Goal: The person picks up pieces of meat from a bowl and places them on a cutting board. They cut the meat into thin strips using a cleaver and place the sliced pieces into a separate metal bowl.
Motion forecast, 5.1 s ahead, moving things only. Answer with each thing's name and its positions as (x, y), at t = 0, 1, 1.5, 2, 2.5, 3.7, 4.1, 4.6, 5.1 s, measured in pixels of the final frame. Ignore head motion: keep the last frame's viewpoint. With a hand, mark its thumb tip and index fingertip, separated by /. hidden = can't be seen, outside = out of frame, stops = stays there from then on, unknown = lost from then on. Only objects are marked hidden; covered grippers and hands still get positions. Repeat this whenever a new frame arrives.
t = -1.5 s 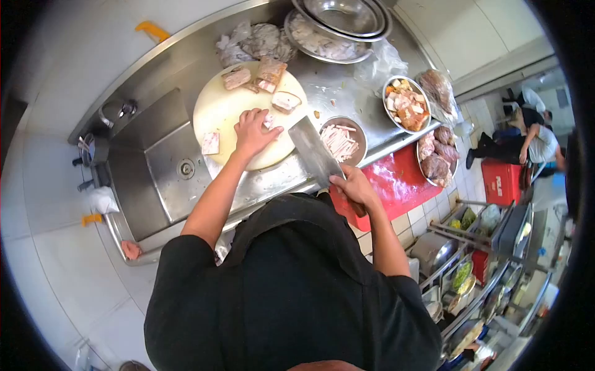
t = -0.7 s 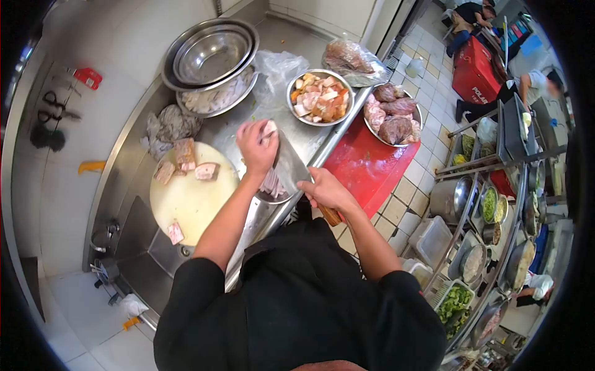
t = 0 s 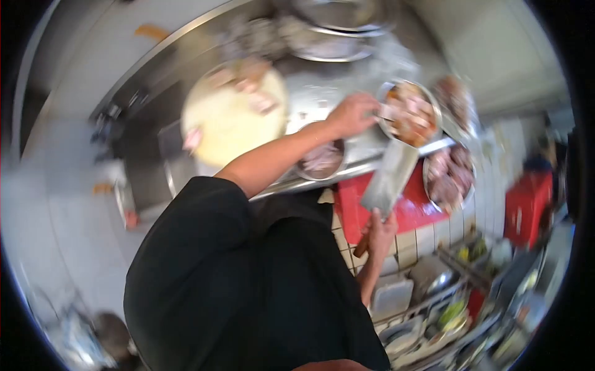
cleaver with wooden handle: (385, 187) (272, 175) (252, 170) (251, 163) (250, 167) (244, 157) (245, 178) (240, 157) (241, 175)
flat pink pork slab: (192, 139) (227, 147) (232, 148) stops
left hand: (373, 120)/(377, 110) (224, 151)/(223, 146) (226, 158)/(230, 145) (227, 155)/(230, 144) (227, 156)/(232, 145) (225, 153)/(229, 145) (225, 155)/(228, 147) stops
right hand: (375, 208)/(375, 205) (273, 192)/(277, 195) (250, 183)/(260, 187) (248, 176)/(256, 180) (247, 180)/(255, 184) (239, 171)/(249, 173) (243, 192)/(250, 195) (238, 172)/(248, 175) (240, 189)/(252, 192)

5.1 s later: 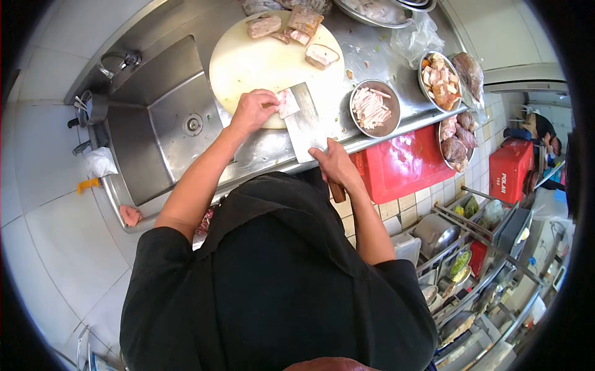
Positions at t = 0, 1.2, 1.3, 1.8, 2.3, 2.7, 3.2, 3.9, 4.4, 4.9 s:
cleaver with wooden handle: (307, 133) (311, 109) (310, 111) (318, 122) (309, 119) (302, 114) (301, 115) (296, 112) stops
left hand: (274, 109)/(276, 104) (274, 111)/(268, 95) (278, 115)/(271, 92) (288, 122)/(280, 98) (287, 115)/(286, 102) (287, 115)/(285, 103) (286, 116)/(285, 104) (283, 115)/(282, 107) stops
right hand: (311, 149)/(319, 152) (323, 133)/(331, 131) (322, 135)/(330, 133) (332, 149)/(340, 146) (328, 147)/(334, 145) (320, 139)/(325, 138) (317, 142)/(324, 141) (311, 134)/(320, 135) (308, 136)/(317, 137) (314, 139)/(323, 140)

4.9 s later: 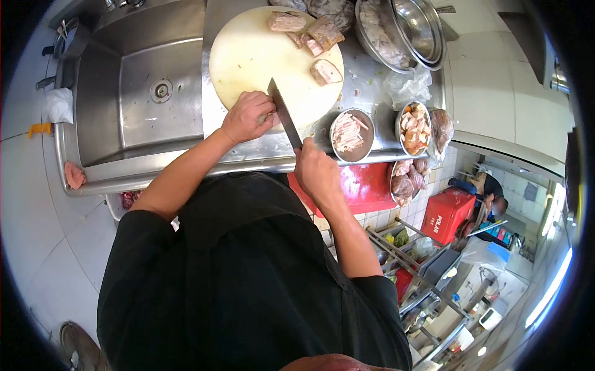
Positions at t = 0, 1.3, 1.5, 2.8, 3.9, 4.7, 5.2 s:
cleaver with wooden handle: (289, 123) (283, 121) (277, 116) (294, 125) (330, 141) (356, 174) (378, 180)
flat pink pork slab: (276, 116) (287, 112) (285, 113) (279, 112) (280, 112) (362, 138) hidden
left hand: (270, 118)/(272, 110) (267, 118)/(268, 112) (265, 119)/(267, 114) (262, 120)/(266, 114) (269, 115)/(253, 106) (357, 136)/(365, 118) (343, 90)/(344, 69)
right hand: (300, 151)/(307, 154) (293, 150)/(302, 152) (284, 145)/(292, 146) (305, 155)/(317, 154) (333, 160)/(331, 165) (358, 187)/(353, 186) (376, 197)/(375, 202)

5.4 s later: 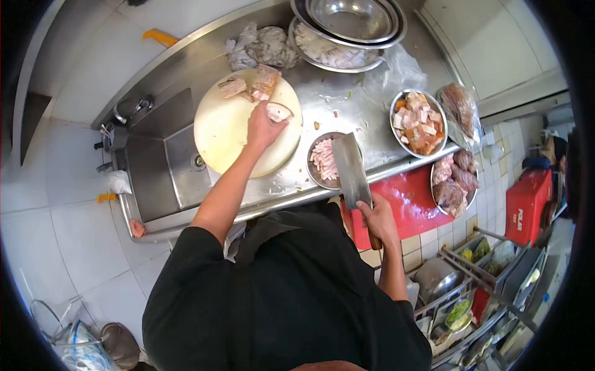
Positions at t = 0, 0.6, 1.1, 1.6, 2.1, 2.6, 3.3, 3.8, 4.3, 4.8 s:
cleaver with wooden handle: (354, 180) (302, 173) (299, 168) (300, 163) (285, 166) (270, 165) (268, 159) (264, 155) (266, 154) (257, 155)
large brown-skinned pork block: (265, 82) (262, 81) (268, 76) (242, 122) (267, 150) (254, 149) (249, 145) (253, 142) stops
left hand: (285, 121)/(268, 104) (250, 90)/(245, 74) (266, 83)/(259, 65) (224, 141)/(232, 108) (261, 165)/(254, 139) (245, 158)/(241, 143) (247, 161)/(240, 144) (250, 156)/(243, 137) stops
right hand: (359, 202)/(360, 205) (308, 196)/(319, 193) (306, 191)/(316, 187) (309, 185)/(319, 179) (295, 185)/(305, 183) (282, 187)/(292, 184) (279, 184)/(290, 181) (275, 182)/(285, 177) (278, 178)/(287, 173) (273, 181)/(281, 181)

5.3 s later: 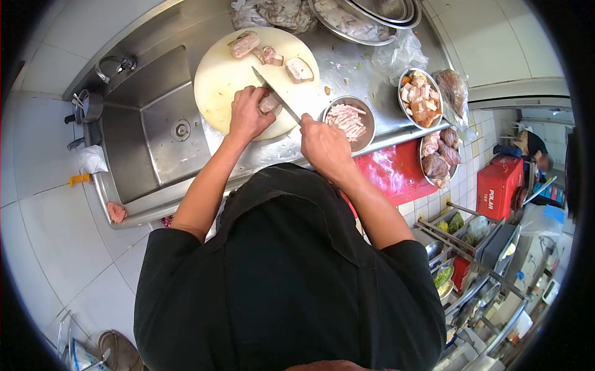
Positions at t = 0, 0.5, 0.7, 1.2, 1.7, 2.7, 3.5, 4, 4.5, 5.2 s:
cleaver with wooden handle: (284, 103) (275, 91) (286, 104) (283, 104) (279, 104) (265, 118) (254, 116) (270, 119) (292, 110) (285, 107)
large brown-skinned pork block: (270, 103) (269, 102) (266, 102) (263, 104) (260, 105) (247, 115) (246, 124) (231, 114) (217, 105) (217, 105)
thick pork slice with rind: hidden hidden hidden hidden hidden (259, 108) (257, 112) (279, 98) (279, 98) (271, 101)
left hand: (269, 112)/(265, 93) (271, 112)/(265, 95) (270, 113)/(263, 97) (264, 116)/(259, 99) (261, 117)/(256, 100) (248, 129)/(235, 114) (251, 132)/(242, 118) (239, 123)/(224, 110) (266, 115)/(272, 103) (261, 117)/(262, 110)
right hand: (311, 131)/(310, 128) (299, 118)/(298, 118) (307, 132)/(306, 129) (302, 133)/(299, 131) (294, 130)/(292, 129) (287, 148)/(287, 145) (277, 144)/(278, 142) (288, 138)/(293, 138) (309, 134)/(314, 133) (306, 127)/(312, 126)

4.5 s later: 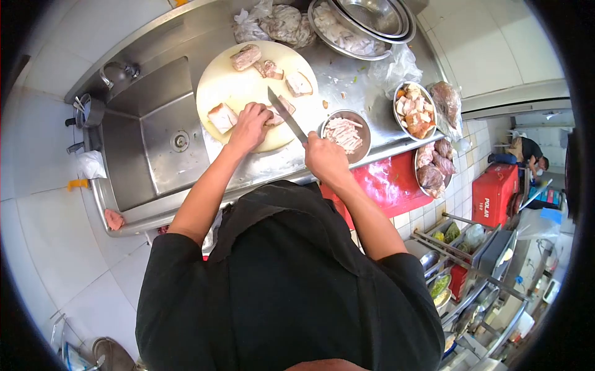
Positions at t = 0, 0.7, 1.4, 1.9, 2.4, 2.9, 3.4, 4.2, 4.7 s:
cleaver with wooden handle: (292, 122) (286, 120) (282, 117) (311, 130) (302, 131) (289, 125) (304, 137) (294, 124) (291, 136)
thick pork slice with rind: (280, 111) (271, 114) (264, 119) (267, 116) (273, 121) (267, 120) stops
left hand: (266, 127)/(272, 115) (261, 129)/(263, 122) (260, 135)/(260, 129) (261, 122)/(274, 99) (269, 129)/(263, 113) (264, 128)/(259, 121) (264, 123)/(267, 115) (265, 112)/(262, 107) (262, 129)/(260, 122)
right hand: (308, 146)/(313, 145) (305, 139)/(311, 138) (300, 134)/(308, 131) (319, 145)/(328, 144) (310, 149)/(319, 150) (301, 147)/(311, 148) (312, 157)/(322, 159) (305, 143)/(314, 142) (298, 154)/(308, 155)

